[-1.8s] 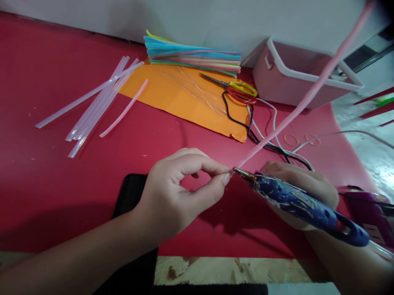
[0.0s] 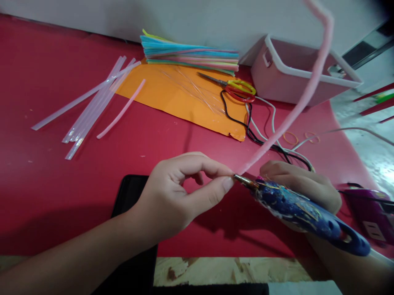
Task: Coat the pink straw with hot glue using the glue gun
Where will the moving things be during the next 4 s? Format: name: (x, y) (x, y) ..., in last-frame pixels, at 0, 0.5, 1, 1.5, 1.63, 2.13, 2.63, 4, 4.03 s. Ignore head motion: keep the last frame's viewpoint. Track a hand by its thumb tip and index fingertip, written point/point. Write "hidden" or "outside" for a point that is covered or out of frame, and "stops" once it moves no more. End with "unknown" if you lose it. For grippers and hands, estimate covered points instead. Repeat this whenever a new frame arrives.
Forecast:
long pink straw: (277, 135) (284, 142) (278, 135) (270, 131) (266, 131) (268, 132) (257, 118) (293, 179) (293, 178)
blue hot glue gun: (300, 211) (302, 212) (304, 207) (305, 204) (294, 206) (293, 202) hidden (232, 168) (232, 168)
left hand: (226, 181)/(230, 187) (225, 180)/(231, 185) (223, 181)/(226, 186) (220, 176)/(224, 182) (221, 176)/(224, 181) (219, 176)/(224, 180) (212, 168)/(213, 172) (232, 196)/(233, 202) (232, 197)/(233, 203)
right hand: (278, 201)/(261, 194) (278, 201)/(262, 194) (266, 190)/(263, 192) (263, 186)/(263, 189) (266, 194)/(259, 192) (261, 191)/(258, 189) unknown

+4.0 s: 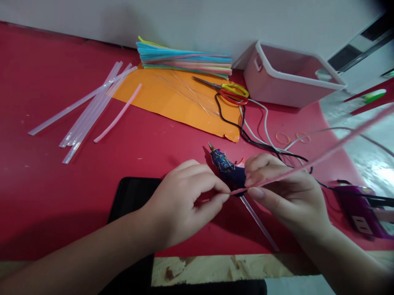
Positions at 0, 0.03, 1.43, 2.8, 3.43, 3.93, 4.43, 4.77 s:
long pink straw: (280, 177) (280, 175) (320, 167) (210, 132) (224, 139) (225, 142) (223, 147) (223, 148)
blue hot glue gun: (227, 168) (227, 168) (227, 168) (227, 173) (243, 177) (260, 181) stops
left hand: (225, 195)/(227, 201) (225, 195)/(227, 201) (243, 222)/(244, 215) (223, 146)/(197, 143) (235, 160)/(193, 152) (225, 168)/(197, 151) (225, 166)/(197, 147) (228, 167)/(197, 147)
right hand: (243, 188)/(246, 190) (244, 187)/(247, 189) (284, 200)/(276, 196) (255, 179)/(230, 163) unknown

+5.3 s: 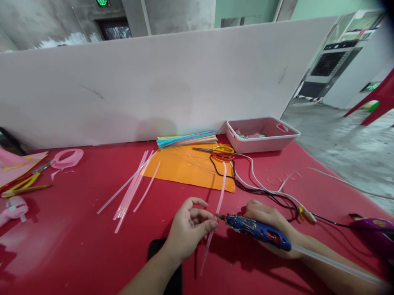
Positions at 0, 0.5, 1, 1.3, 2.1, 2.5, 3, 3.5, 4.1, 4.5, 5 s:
long pink straw: (219, 206) (218, 209) (218, 207) (217, 209) (217, 210) (217, 211) (219, 213) (239, 227) (242, 227) (229, 215) (220, 206)
blue hot glue gun: (257, 229) (257, 228) (257, 231) (256, 233) (255, 231) (255, 231) (271, 217) (270, 215) (274, 211) (278, 212) (266, 231)
left hand: (222, 221)/(203, 208) (222, 222)/(204, 209) (221, 220)/(203, 206) (221, 220)/(203, 201) (222, 222)/(204, 204) (222, 223)/(205, 206) (224, 224)/(206, 207) (241, 251)/(226, 227) (238, 250)/(229, 232) (230, 235)/(220, 220) (223, 222)/(208, 205)
right hand: (256, 241)/(243, 229) (255, 240)/(242, 228) (257, 242)/(242, 230) (260, 256)/(241, 229) (264, 268)/(241, 228) (260, 260)/(241, 227) (247, 219)/(248, 216) (236, 220)/(247, 215) (238, 219)/(251, 214) (243, 221)/(249, 210) (255, 233)/(250, 225)

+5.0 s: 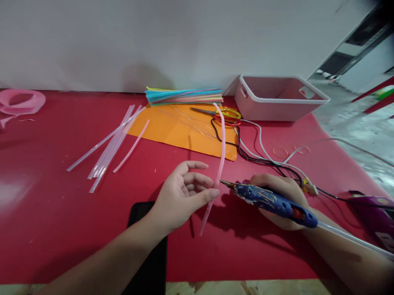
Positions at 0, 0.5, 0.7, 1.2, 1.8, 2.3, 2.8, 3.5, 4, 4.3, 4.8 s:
long pink straw: (220, 172) (224, 174) (226, 173) (227, 174) (227, 175) (227, 174) (227, 175) (227, 174) (227, 174) (227, 175) (226, 179)
left hand: (221, 190)/(204, 171) (222, 193)/(205, 173) (222, 193)/(206, 174) (224, 195)/(208, 176) (223, 196)/(208, 178) (223, 196)/(207, 182) (223, 196)/(208, 181) (222, 197)/(208, 181) (222, 197)/(207, 181) (223, 197)/(208, 182) (224, 199)/(208, 182)

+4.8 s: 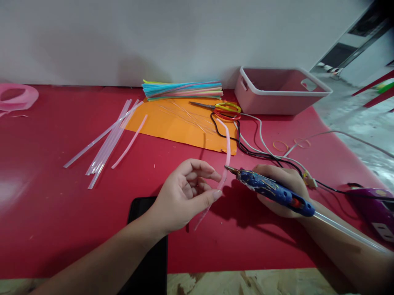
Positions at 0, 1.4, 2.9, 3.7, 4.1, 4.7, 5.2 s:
long pink straw: (225, 172) (225, 167) (248, 189) (260, 193) (251, 202) (224, 182) (214, 174)
blue hot glue gun: (273, 189) (271, 193) (230, 175) (230, 175) (230, 175) (233, 179) (239, 173)
left hand: (224, 192)/(208, 176) (222, 190)/(208, 173) (230, 211)/(226, 190) (236, 215)/(229, 193) (242, 227)/(231, 209) (225, 196)/(213, 184) (218, 183)/(203, 174)
right hand: (254, 189)/(252, 184) (252, 192)/(252, 187) (247, 205)/(237, 189) (253, 197)/(248, 200) (239, 211)/(236, 211) (256, 177)/(241, 168) (256, 178)/(243, 165)

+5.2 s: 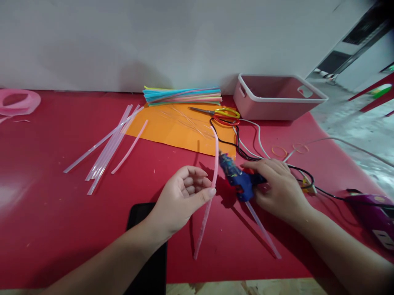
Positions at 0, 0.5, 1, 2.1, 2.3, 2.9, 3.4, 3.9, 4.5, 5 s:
long pink straw: (214, 180) (214, 179) (218, 179) (222, 181) (223, 181) (223, 183) (223, 183) (223, 184) stops
blue hot glue gun: (239, 179) (272, 197) (270, 203) (275, 204) (275, 204) (276, 201) (276, 199) (276, 197) (277, 195) (276, 191)
left hand: (218, 190)/(203, 180) (216, 188)/(196, 178) (219, 191)/(192, 183) (221, 194)/(194, 188) (223, 195)/(194, 189) (223, 194)/(197, 189) (222, 195)/(197, 190) (221, 196)/(196, 192) stops
right hand: (256, 184)/(242, 171) (257, 199)/(256, 199) (254, 205)/(250, 202) (256, 203)/(253, 202) (259, 203)/(254, 201) (258, 200)/(256, 199) (259, 199)/(258, 198) (258, 197)/(257, 195) (258, 196)/(260, 196) (260, 193)/(261, 190)

